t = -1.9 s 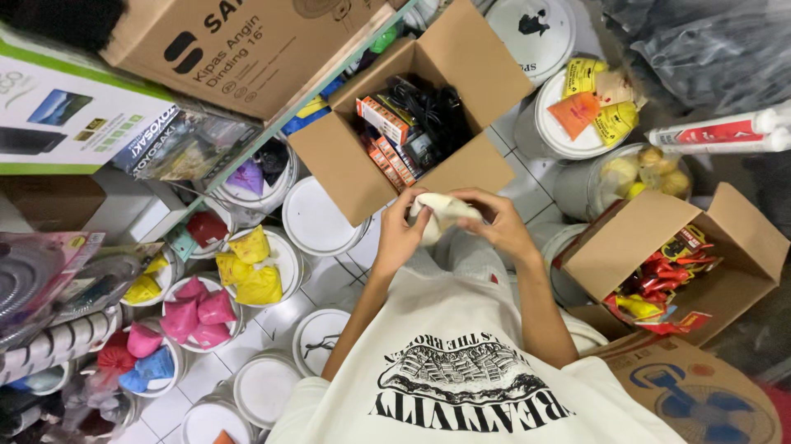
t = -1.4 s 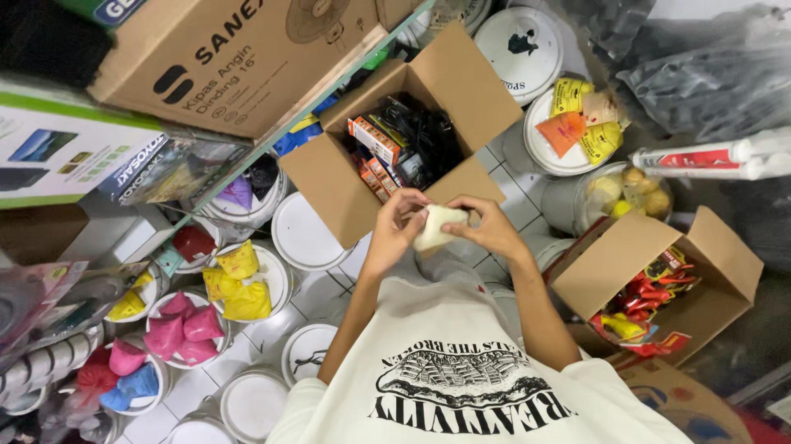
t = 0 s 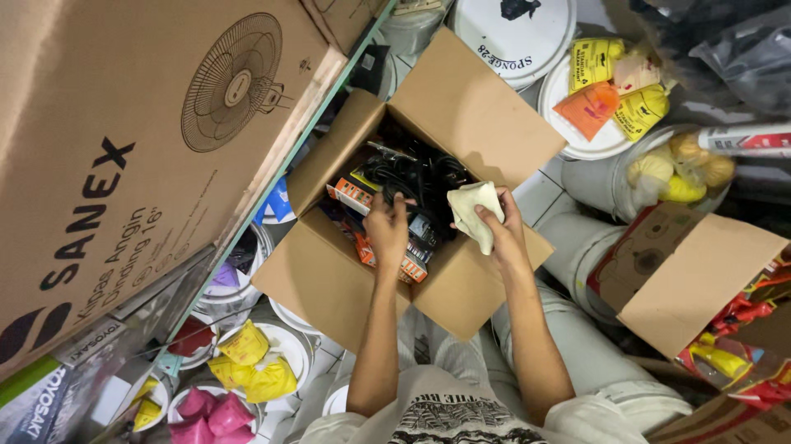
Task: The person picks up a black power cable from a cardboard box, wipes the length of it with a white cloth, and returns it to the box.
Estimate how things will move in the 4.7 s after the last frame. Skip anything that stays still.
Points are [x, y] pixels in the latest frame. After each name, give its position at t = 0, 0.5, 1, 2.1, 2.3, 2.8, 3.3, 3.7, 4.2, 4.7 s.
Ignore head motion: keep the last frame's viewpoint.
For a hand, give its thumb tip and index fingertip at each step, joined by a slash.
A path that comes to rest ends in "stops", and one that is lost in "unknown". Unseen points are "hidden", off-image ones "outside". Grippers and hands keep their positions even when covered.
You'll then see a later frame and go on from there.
white cloth: [475, 212] [564, 296] [666, 429] outside outside outside outside outside outside outside
coiled black power cable: [400, 180] [510, 288] [652, 390] outside outside outside outside outside outside outside
left hand: [400, 195]/[397, 194] [472, 261]/[479, 260] [687, 413]/[682, 381] outside outside outside outside outside outside outside
right hand: [476, 206]/[481, 196] [557, 305]/[577, 263] [675, 424]/[653, 401] outside outside outside outside outside outside outside

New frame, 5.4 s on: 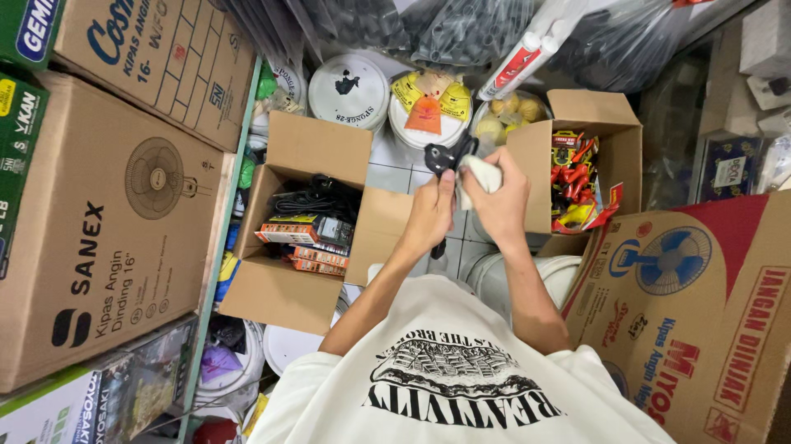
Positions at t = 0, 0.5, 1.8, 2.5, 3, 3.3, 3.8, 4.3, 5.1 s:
white cloth: [478, 176] [482, 159] [472, 170] [477, 143] [501, 153] [479, 152] [473, 162] [459, 164] [456, 192]
coiled black power cable: [450, 166] [449, 168] [444, 148] [450, 183] [451, 187] [451, 182] [441, 174] [430, 174] [395, 165]
left hand: [447, 173]/[454, 197] [446, 169]/[460, 193] [444, 174]/[448, 160] [443, 182]/[460, 202] [438, 180]/[466, 198] [445, 177]/[461, 196] [444, 173]/[438, 165] [426, 165]/[426, 146] [381, 142]/[400, 148]
right hand: [466, 167]/[483, 170] [481, 161]/[481, 146] [460, 159]/[476, 160] [489, 169]/[483, 133] [507, 161]/[522, 135] [472, 180]/[496, 144] [466, 183]/[484, 151] [456, 184]/[471, 151] [471, 196]/[464, 172]

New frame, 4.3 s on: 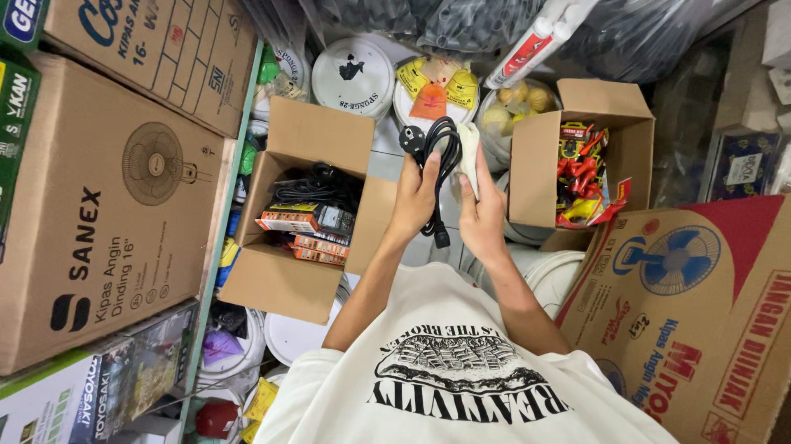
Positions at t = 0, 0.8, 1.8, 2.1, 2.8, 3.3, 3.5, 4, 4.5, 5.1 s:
white cloth: [467, 157] [463, 185] [485, 183] [526, 179] [584, 125] [642, 87] [663, 70] [777, 11] outside outside
coiled black power cable: [436, 166] [402, 157] [432, 156] [470, 159] [553, 107] [598, 68] [631, 45] outside outside outside
left hand: [433, 157]/[433, 138] [387, 133]/[406, 139] [436, 151]/[443, 167] [474, 164]/[475, 161] [553, 120]/[526, 69] [603, 77]/[606, 55] [644, 44]/[645, 23] outside outside outside
right hand: [464, 177]/[480, 143] [479, 190]/[472, 164] [505, 174]/[501, 163] [515, 161]/[522, 169] [566, 119]/[568, 115] [617, 86]/[624, 66] [641, 59]/[646, 43] outside outside outside

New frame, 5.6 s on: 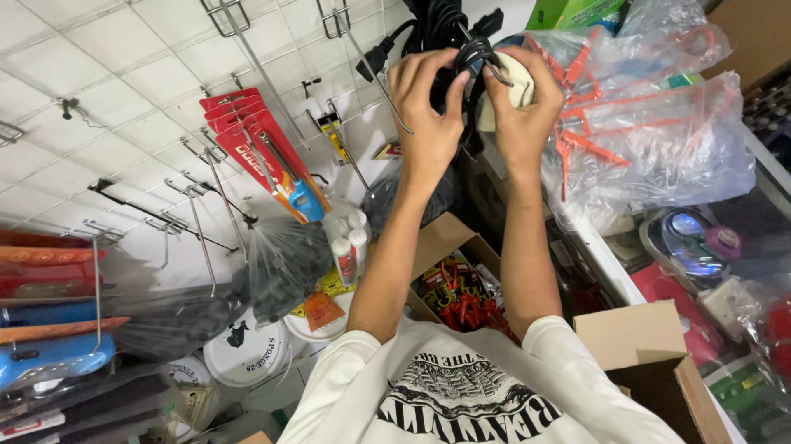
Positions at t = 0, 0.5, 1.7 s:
white cloth: [509, 86] [468, 72] [309, 364]
coiled black power cable: [473, 74] [435, 56] hidden
left hand: [463, 76]/[452, 52] [426, 70]/[410, 41] [267, 394]/[270, 386]
right hand: [489, 71]/[500, 54] [447, 61]/[460, 38] [298, 369]/[297, 350]

